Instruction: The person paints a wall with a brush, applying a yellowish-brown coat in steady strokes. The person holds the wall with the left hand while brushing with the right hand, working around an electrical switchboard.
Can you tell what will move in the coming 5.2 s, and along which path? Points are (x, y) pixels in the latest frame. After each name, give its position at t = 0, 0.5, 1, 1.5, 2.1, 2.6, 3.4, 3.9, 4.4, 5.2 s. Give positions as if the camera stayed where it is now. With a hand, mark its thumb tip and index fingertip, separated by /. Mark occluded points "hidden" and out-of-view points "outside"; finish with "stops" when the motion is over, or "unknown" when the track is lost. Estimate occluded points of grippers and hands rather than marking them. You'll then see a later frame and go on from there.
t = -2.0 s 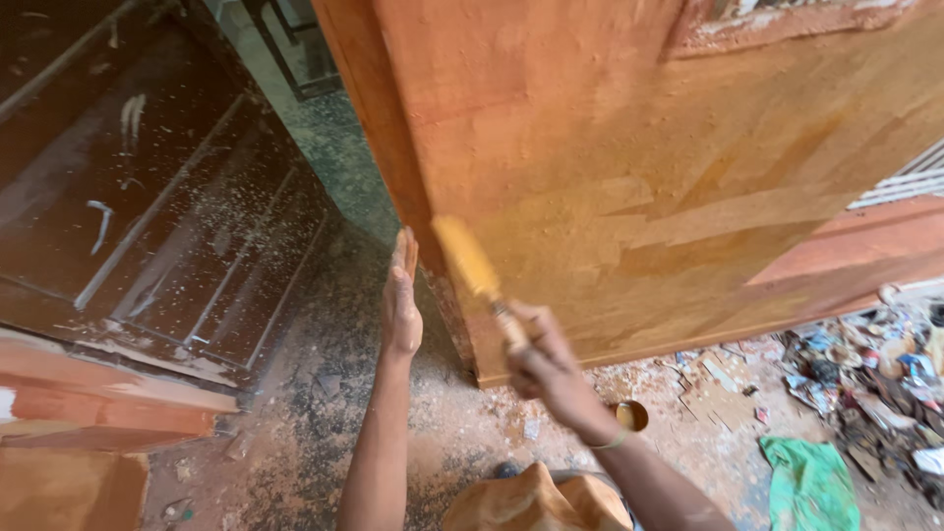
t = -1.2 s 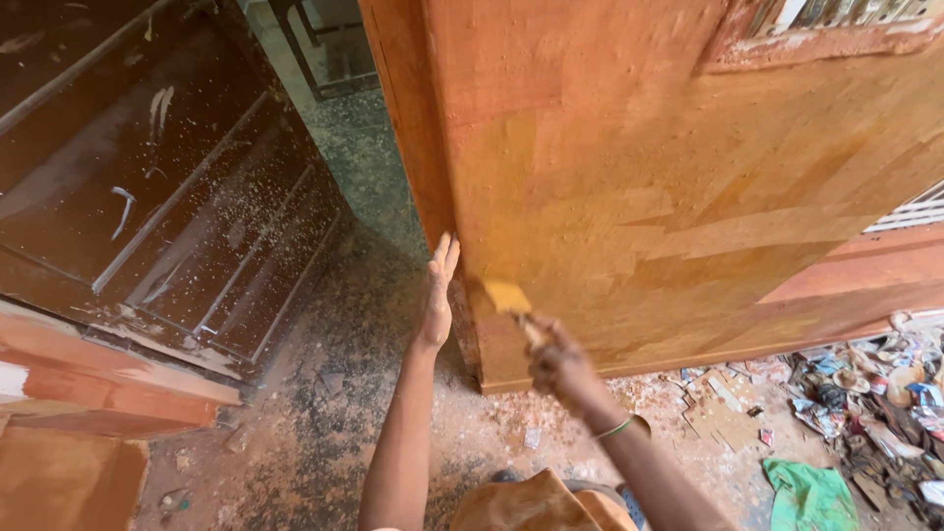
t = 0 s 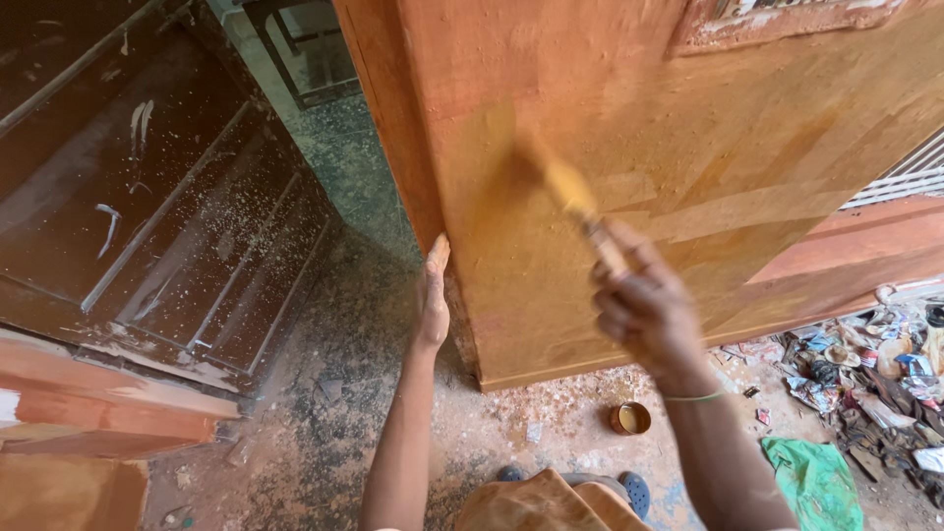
wide paintbrush coated in ochre paint: (581, 207) (510, 294) (632, 167) (529, 302) (543, 284) (807, 237) (700, 196) (726, 184) (633, 207) (522, 270)
left hand: (428, 264)/(438, 235) (435, 260)/(437, 231) (452, 263)/(441, 235) (453, 266)/(441, 239) (452, 270)/(440, 244) (465, 258)/(438, 223) (467, 268)/(442, 237) (476, 265)/(453, 237) (467, 266)/(446, 239) (462, 267)/(454, 240)
right hand: (616, 271)/(605, 227) (531, 336)/(525, 303) (643, 256)/(653, 200) (549, 348)/(548, 321) (560, 328)/(554, 337) (803, 274)/(797, 265) (747, 249)/(716, 222) (697, 240)/(708, 239) (690, 253)/(654, 225) (560, 307)/(542, 293)

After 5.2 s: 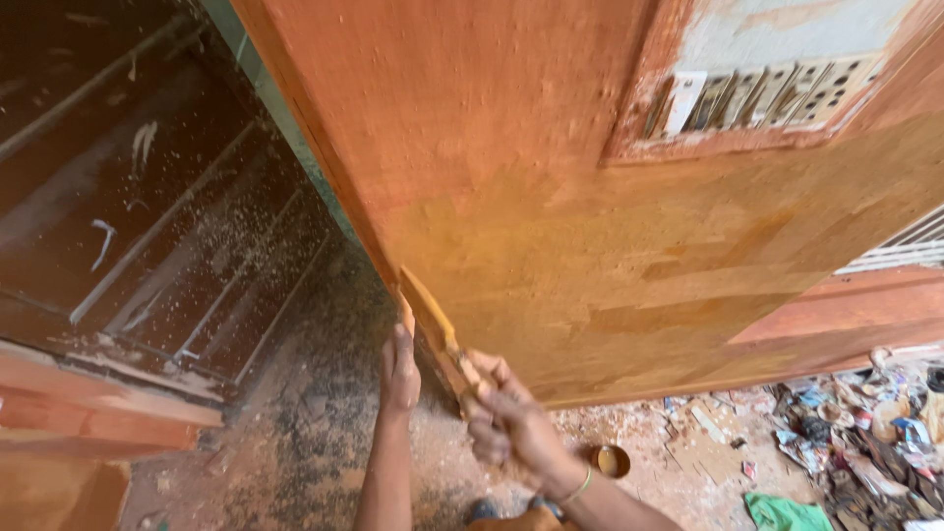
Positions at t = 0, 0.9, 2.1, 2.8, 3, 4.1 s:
wide paintbrush coated in ochre paint: (445, 338) (490, 310) (571, 308) (455, 369) (455, 357) (501, 279)
left hand: (398, 322)/(402, 289) (400, 321)/(399, 286) (395, 328)/(403, 288) (367, 325)/(399, 292) (365, 323)/(400, 291) (398, 336)/(408, 304)
right hand: (479, 378)/(464, 362) (497, 372)/(496, 346) (591, 360)/(577, 339) (469, 411)/(467, 385) (474, 392)/(460, 375) (548, 344)/(530, 312)

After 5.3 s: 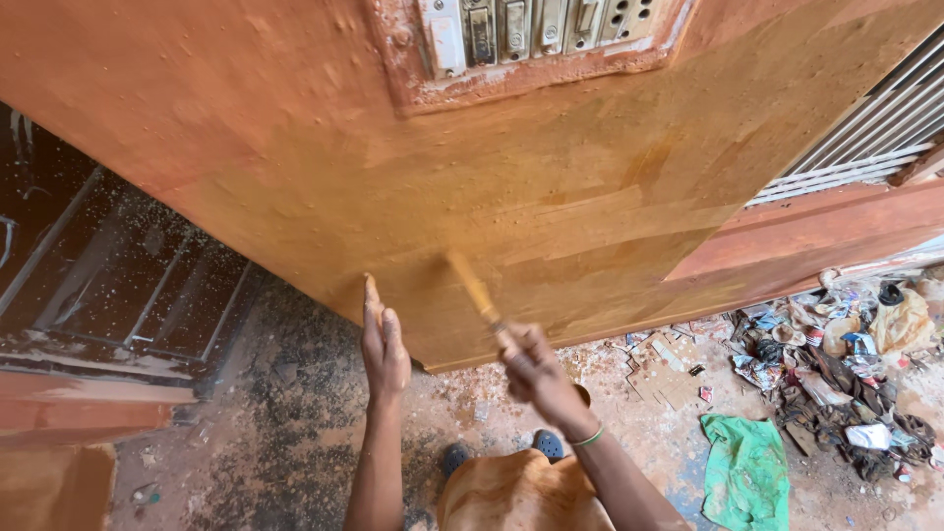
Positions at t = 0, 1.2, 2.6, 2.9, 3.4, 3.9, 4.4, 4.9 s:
wide paintbrush coated in ochre paint: (488, 310) (509, 297) (452, 327) (542, 288) (554, 312) (584, 244) (579, 327) (692, 222)
left hand: (388, 309)/(371, 289) (419, 310)/(401, 281) (492, 345)/(505, 336) (563, 326)/(576, 315) (558, 337)/(571, 341) (590, 306)/(597, 272) (584, 335)/(597, 351) (702, 295)/(706, 258)
right hand: (510, 343)/(505, 333) (533, 346)/(526, 312) (678, 241)/(706, 198) (774, 148)/(802, 108) (763, 150)/(789, 116) (764, 141)/(789, 107) (769, 143)/(798, 109) (760, 145)/(787, 110)

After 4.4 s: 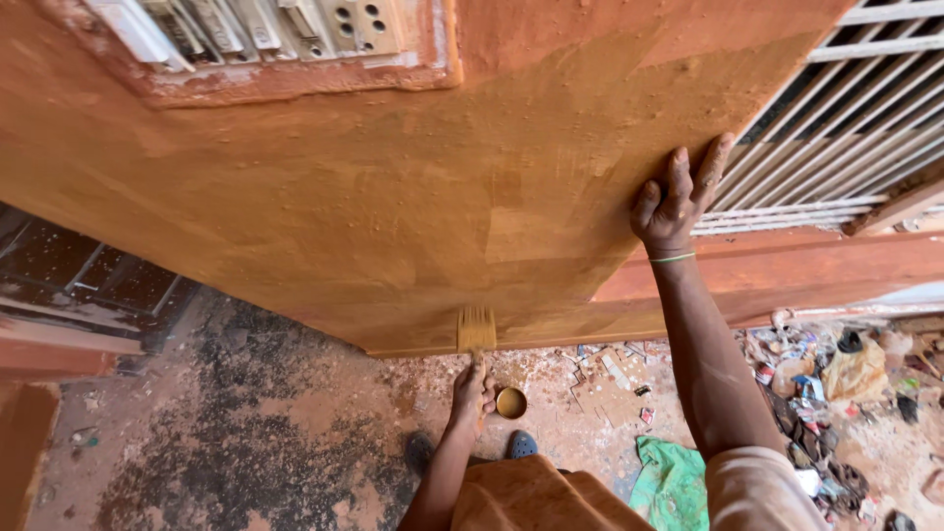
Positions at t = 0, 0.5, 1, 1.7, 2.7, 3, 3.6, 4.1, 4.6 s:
wide paintbrush coated in ochre paint: (476, 341) (516, 259) (527, 326) (491, 272) (583, 237) (558, 336) (470, 308) (559, 311) (392, 329)
left hand: (477, 350)/(492, 368) (504, 338)/(530, 298) (528, 348)/(531, 350) (488, 309)/(497, 287) (564, 281)/(582, 284) (554, 356)/(562, 364) (471, 357)/(469, 340) (550, 362)/(549, 336) (414, 365)/(395, 347)

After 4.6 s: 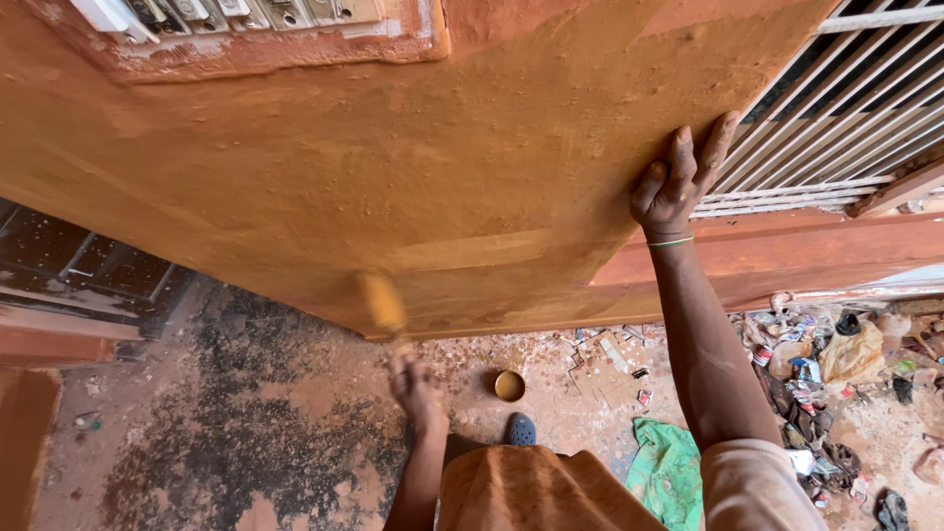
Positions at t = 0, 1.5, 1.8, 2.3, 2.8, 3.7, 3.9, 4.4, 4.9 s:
wide paintbrush coated in ochre paint: (389, 320) (521, 309) (551, 304) (442, 308) (586, 282) (486, 301) (574, 307) (322, 326) (499, 275)
left hand: (412, 357)/(392, 338) (531, 344)/(521, 323) (547, 340)/(540, 322) (476, 341)/(481, 334) (572, 328)/(569, 304) (501, 344)/(509, 345) (547, 365)/(546, 332) (361, 364)/(331, 348) (500, 338)/(493, 309)

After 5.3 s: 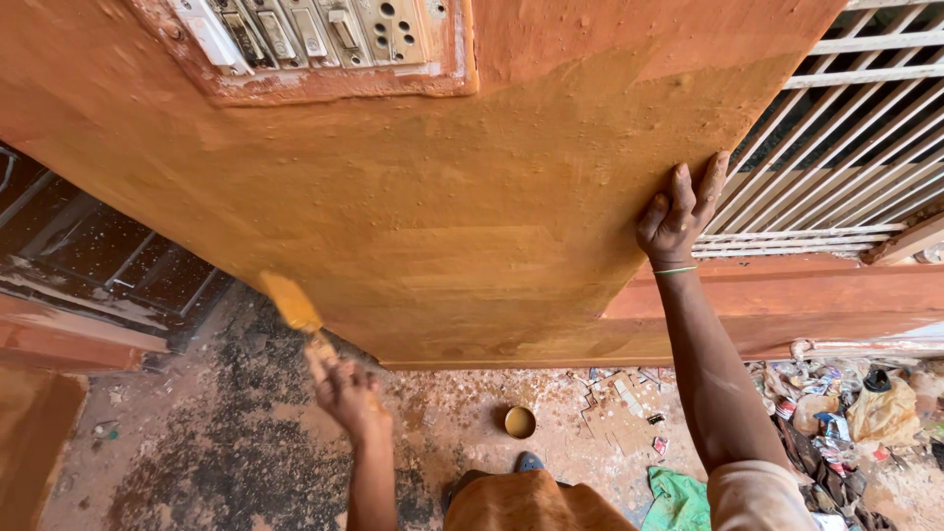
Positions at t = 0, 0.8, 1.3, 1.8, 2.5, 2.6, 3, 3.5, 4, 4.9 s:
wide paintbrush coated in ochre paint: (304, 320) (319, 319) (573, 312) (389, 321) (509, 266) (433, 275) (367, 271) (508, 248) (384, 270) (239, 294)
left hand: (335, 359)/(308, 342) (361, 360)/(334, 342) (552, 364)/(548, 336) (416, 367)/(389, 346) (506, 329)/(509, 317) (451, 344)/(436, 312) (404, 327)/(369, 304) (504, 317)/(498, 278) (405, 329)/(380, 306) (269, 340)/(255, 317)
right hand: (666, 194)/(681, 167) (666, 196)/(681, 168) (662, 196)/(675, 168) (660, 196)/(674, 170) (660, 199)/(674, 173) (662, 198)/(676, 171) (663, 198)/(677, 173) (658, 199)/(672, 174) (655, 197)/(670, 171) (484, 205)/(501, 160)

